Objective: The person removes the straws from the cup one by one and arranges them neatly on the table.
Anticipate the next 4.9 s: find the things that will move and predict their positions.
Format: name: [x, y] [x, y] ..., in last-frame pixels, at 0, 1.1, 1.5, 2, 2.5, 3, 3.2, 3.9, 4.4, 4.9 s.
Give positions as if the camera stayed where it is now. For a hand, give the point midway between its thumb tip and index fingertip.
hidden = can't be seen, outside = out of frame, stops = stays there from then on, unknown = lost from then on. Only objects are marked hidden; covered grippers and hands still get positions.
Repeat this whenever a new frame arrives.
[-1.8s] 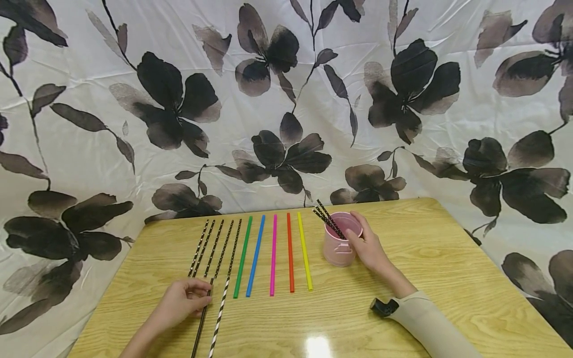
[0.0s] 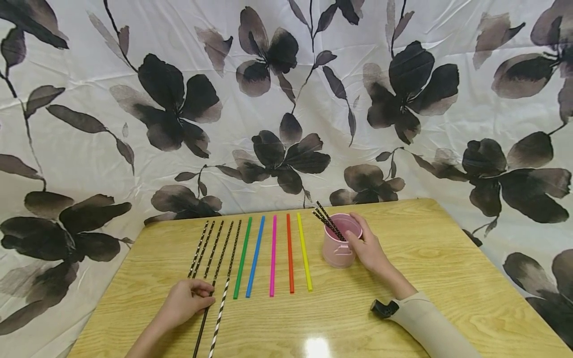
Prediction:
black straw with sparse pale spots: [331, 221] [331, 221] [331, 221] [331, 221] [331, 221] [330, 226] [325, 220] [294, 212] [248, 234] [201, 269]
left hand: [208, 293] [240, 242] [278, 226] [305, 215] [312, 217] [311, 212] [308, 207] [268, 191] [228, 202] [195, 230]

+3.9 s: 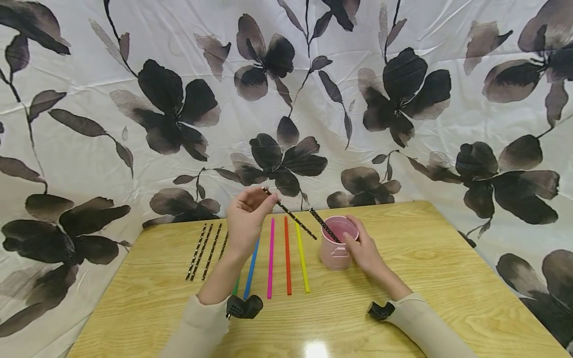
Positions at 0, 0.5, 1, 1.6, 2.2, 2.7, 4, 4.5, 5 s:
black straw with sparse pale spots: [290, 214] [245, 236] [198, 271] [174, 311] [186, 319] stops
left hand: [265, 193] [226, 204] [193, 232] [181, 271] [190, 288] [194, 290] [197, 289] [193, 284] [212, 250]

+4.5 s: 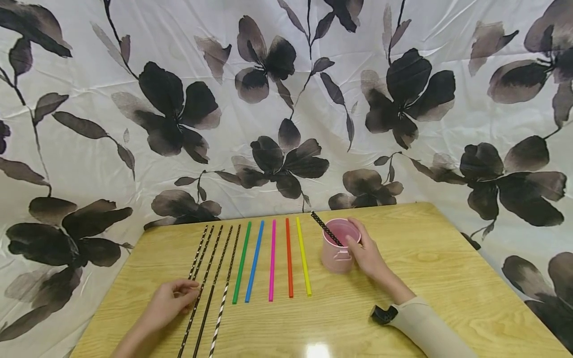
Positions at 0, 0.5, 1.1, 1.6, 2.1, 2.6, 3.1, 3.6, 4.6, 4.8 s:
black straw with pale pattern: [326, 230] [326, 230] [326, 230] [326, 230] [327, 231] [325, 231] [312, 221] [283, 216] [201, 281] [188, 295]
left hand: [194, 287] [212, 253] [268, 225] [303, 222] [313, 220] [310, 223] [297, 208] [261, 196] [200, 244] [191, 257]

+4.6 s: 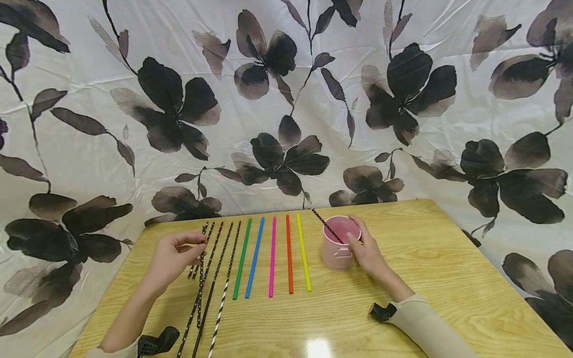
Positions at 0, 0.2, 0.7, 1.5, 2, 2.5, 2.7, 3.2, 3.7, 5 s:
black straw with pale pattern: [201, 277] [189, 292] [174, 313] [177, 320] stops
left hand: [200, 241] [191, 254] [180, 279] [182, 290] [184, 292] [185, 291] [185, 291] [186, 290] [185, 275] [288, 223]

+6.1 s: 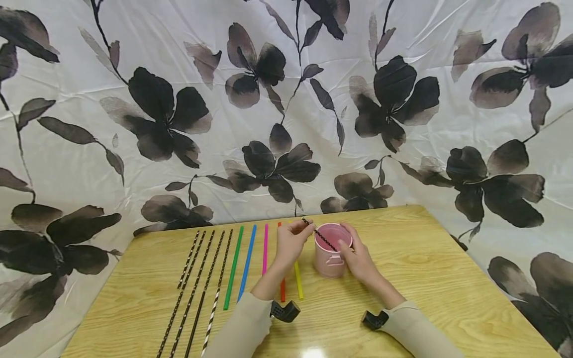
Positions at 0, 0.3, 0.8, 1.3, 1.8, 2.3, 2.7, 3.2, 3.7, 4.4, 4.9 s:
black densely speckled straw: [320, 235] [309, 227] [291, 217] [243, 238] [193, 288] [144, 328] [146, 333] [155, 334] stops
left hand: [305, 223] [291, 212] [266, 196] [225, 207] [196, 247] [157, 289] [157, 298] [164, 302] [168, 299] stops

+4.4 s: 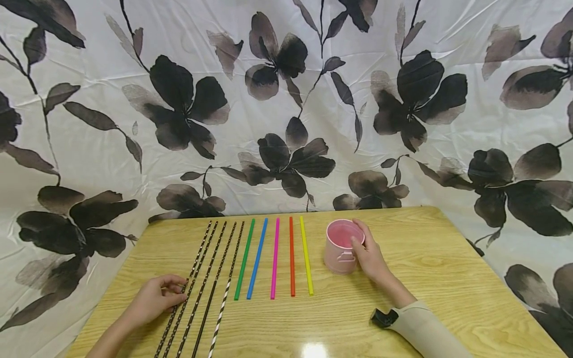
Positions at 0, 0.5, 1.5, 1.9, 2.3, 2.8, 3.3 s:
left hand: [182, 287] [182, 286] [182, 286] [183, 285] [182, 285] [181, 285] [169, 277]

